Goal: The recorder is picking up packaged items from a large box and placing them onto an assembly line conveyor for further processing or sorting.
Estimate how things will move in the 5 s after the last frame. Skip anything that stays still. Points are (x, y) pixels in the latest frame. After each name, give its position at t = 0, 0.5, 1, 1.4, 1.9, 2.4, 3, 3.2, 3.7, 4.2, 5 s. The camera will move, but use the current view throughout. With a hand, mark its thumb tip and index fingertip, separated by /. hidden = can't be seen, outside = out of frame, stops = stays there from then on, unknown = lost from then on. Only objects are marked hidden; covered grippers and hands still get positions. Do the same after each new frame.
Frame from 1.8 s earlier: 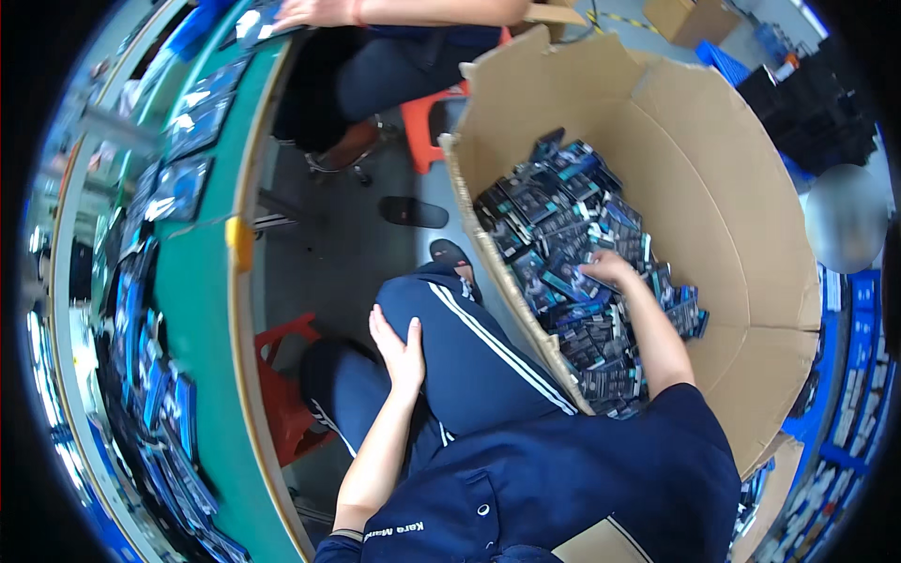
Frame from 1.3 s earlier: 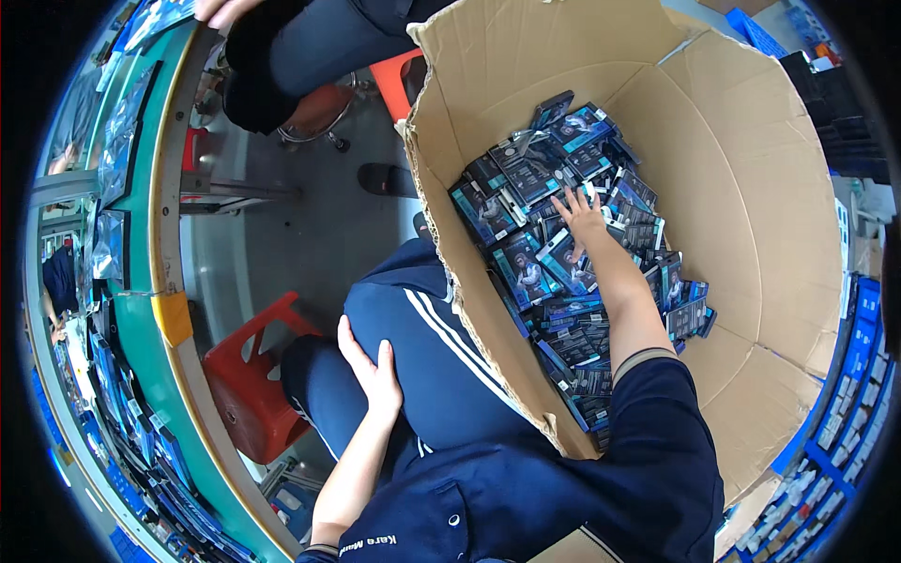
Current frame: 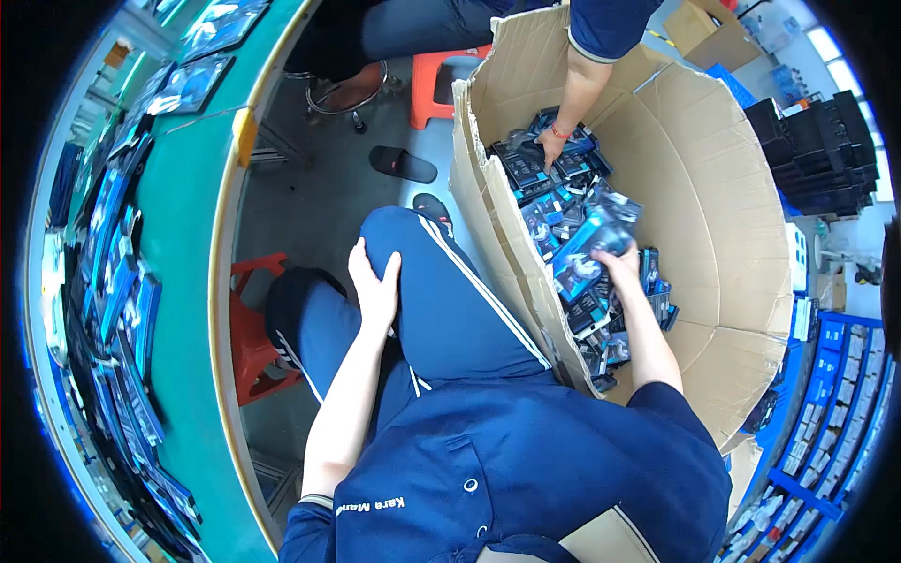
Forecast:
bunch of blue and black retail boxes: (591, 242) (679, 222) (230, 343) (112, 391) (97, 379) (109, 415) stops
blue and black retail box: hidden hidden hidden hidden hidden (90, 307) (189, 379) (193, 389) (146, 481) (143, 502) (130, 495)
black tray with foil pouch: hidden hidden (186, 90) (186, 90) (186, 90) (186, 90) (218, 106) (265, 103) (172, 275) (131, 409) hidden
left hand: (398, 257)/(360, 239) (572, 334)/(533, 220) (230, 403)/(225, 372) (127, 465)/(129, 450) (112, 474)/(110, 455) (121, 431)/(118, 463) (244, 359)/(184, 342) (255, 350)/(191, 318) (205, 408)/(110, 418) (202, 441)/(89, 450) (163, 409)/(129, 462)
right hand: (595, 253)/(614, 234) (746, 223)/(729, 187) (213, 244)/(213, 217) (75, 330)/(89, 297) (84, 352)/(97, 346) (120, 276)/(137, 290) (232, 99)/(246, 79) (287, 79)/(298, 60) (165, 237)/(151, 187) unknown

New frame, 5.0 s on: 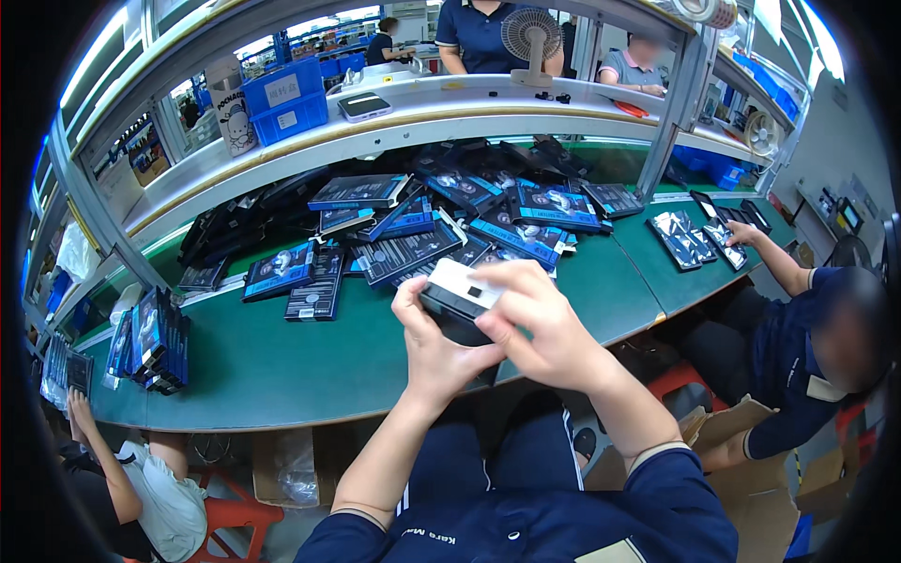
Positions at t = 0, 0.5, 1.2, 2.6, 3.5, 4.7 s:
blue and black retail box: (462, 303) (466, 318) (336, 362) (294, 377) stops
blue and black retail box: (472, 252) (472, 252) (472, 252) (520, 360) (496, 341) (480, 321)
black tray with foil pouch: (679, 241) (679, 241) (679, 241) (656, 324) (583, 291) hidden
left hand: (516, 336)/(425, 275) (448, 299)/(427, 290) (371, 419)/(321, 362) (540, 396)/(562, 336) (525, 391)/(492, 257) (448, 292)/(432, 293)
right hand: (491, 319)/(488, 293) (491, 311)/(507, 292) (441, 317)/(437, 271) (673, 333)/(699, 312) (619, 292)/(654, 238) (487, 300)/(513, 289)

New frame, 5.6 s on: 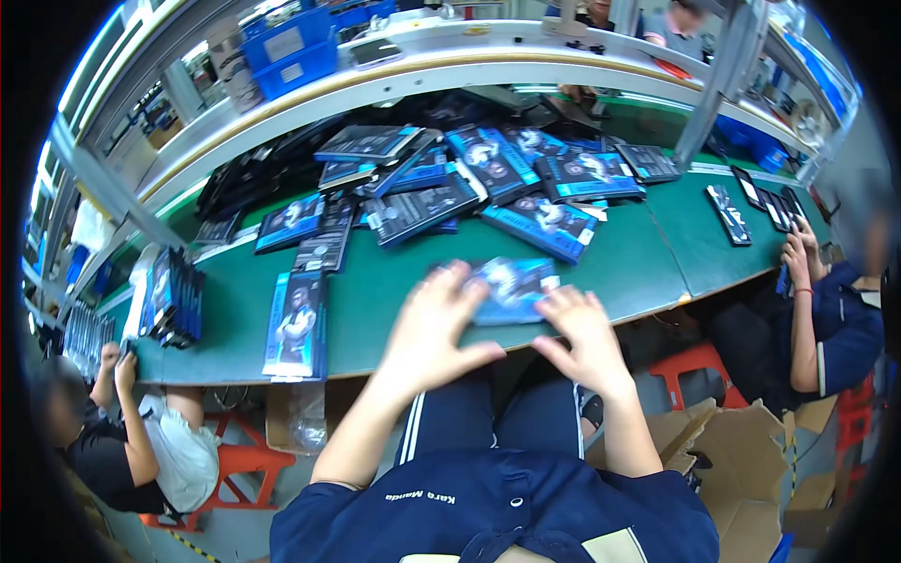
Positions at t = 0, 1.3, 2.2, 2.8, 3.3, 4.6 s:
blue and black retail box: (510, 290) (469, 298) (480, 307) (462, 282) (448, 299) (268, 309)
black tray with foil pouch: (728, 214) (555, 279) (530, 291) hidden hidden hidden
left hand: (478, 343)/(463, 279) (488, 335)/(473, 256) (522, 340)/(459, 220) (469, 308)/(407, 263) (430, 295)/(400, 274) (300, 344)/(254, 331)
right hand: (550, 335)/(557, 301) (589, 261)/(606, 235) (559, 285)/(583, 201) (493, 279)/(491, 241) (448, 309)/(491, 280) (465, 304)/(468, 288)

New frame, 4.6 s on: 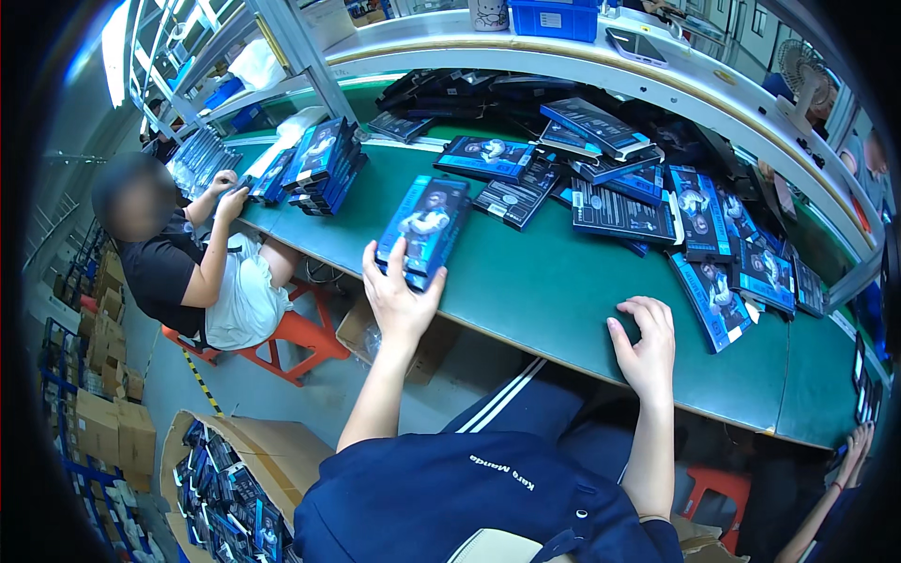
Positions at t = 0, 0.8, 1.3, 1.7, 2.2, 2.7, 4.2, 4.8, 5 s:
blue and black retail box: (424, 225) (367, 170) (369, 172) (369, 172) (369, 172) (369, 172) (369, 172) hidden hidden
blue and black retail box: hidden hidden hidden hidden hidden hidden (612, 276) (370, 169) (370, 169)
left hand: (439, 273)/(401, 238) (353, 173)/(340, 169) (563, 297)/(558, 271) (601, 441)/(599, 432) (574, 451)/(575, 438) (567, 449)/(576, 434) (564, 329)/(577, 319) (498, 226)/(486, 186) (515, 243)/(492, 215)

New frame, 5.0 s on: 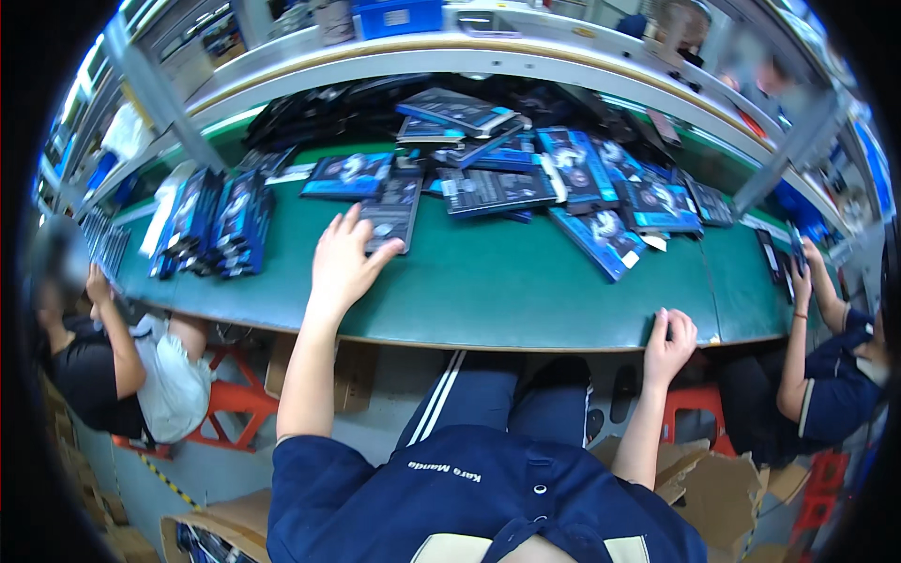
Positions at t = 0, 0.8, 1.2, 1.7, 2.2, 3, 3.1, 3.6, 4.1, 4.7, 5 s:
blue and black retail box: (390, 211) (395, 304) (522, 312) (541, 306) (561, 314) (556, 331) (563, 319) (592, 280) (575, 275) (287, 311) (219, 212)
black tray with foil pouch: hidden (771, 260) (771, 260) (759, 273) (687, 327) (656, 316) (648, 299) hidden hidden hidden hidden
blue and black retail box: (348, 176) (348, 176) (348, 176) (348, 176) (348, 176) (348, 176) (348, 176) (348, 176) (348, 176) (315, 202) (339, 228)
left hand: (400, 248)/(372, 227) (373, 371)/(372, 291) (486, 365)/(505, 311) (524, 355)/(528, 288) (551, 367)/(573, 276) (554, 370)/(586, 258) (570, 360)/(585, 244) (584, 325)/(534, 270) (547, 282)/(530, 259) (355, 320)/(303, 261) (271, 208)/(240, 198)
right hand: (663, 314)/(665, 317) (698, 308)/(710, 305) (737, 285)/(748, 287) (744, 279)/(754, 289) (706, 328)/(720, 315) (675, 314)/(723, 252) (637, 306)/(682, 244) (595, 281)/(608, 244) (566, 296)/(606, 283) (352, 243)/(352, 204) (377, 286)/(373, 250)

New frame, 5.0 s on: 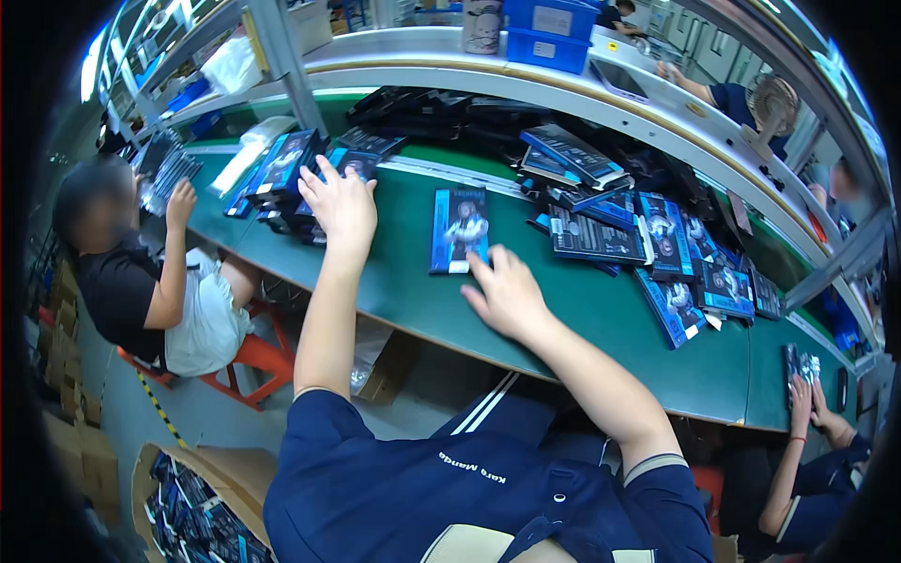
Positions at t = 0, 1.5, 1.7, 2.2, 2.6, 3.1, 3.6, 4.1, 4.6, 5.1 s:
blue and black retail box: (345, 172) (395, 170) (395, 170) (395, 170) (395, 170) (395, 170) (395, 170) (395, 170) hidden hidden
blue and black retail box: (459, 229) (665, 353) (670, 366) (652, 365) (693, 357) (678, 346) (673, 339) (500, 273) (502, 286) (502, 286)
black tray with foil pouch: hidden (687, 373) (681, 370) (710, 369) (689, 343) hidden hidden hidden hidden hidden
blue and black retail box: (598, 235) (598, 235) (598, 235) (598, 235) (598, 235) (598, 235) (598, 235) (599, 234) (604, 339) (592, 357)
black tray with foil pouch: hidden (800, 382) (800, 382) (800, 382) (800, 382) (800, 382) (800, 382) (800, 382) (790, 380) (732, 407)
left hand: (386, 186)/(357, 165) (632, 397)/(673, 308) (632, 401)/(688, 317) (629, 405)/(691, 303) (662, 397)/(690, 287) (656, 343)/(636, 302) (646, 335)/(637, 289) (502, 307)/(479, 248) (594, 392)/(583, 335) (600, 408)/(644, 367)
right hand: (469, 293)/(475, 259) (717, 388)/(732, 373) (713, 382)/(721, 368) (731, 379)/(783, 326) (681, 357)/(707, 330) (667, 347)/(683, 332) (642, 341)/(684, 340) (610, 263)/(607, 243) (782, 382)/(790, 388) (739, 419)/(759, 419)

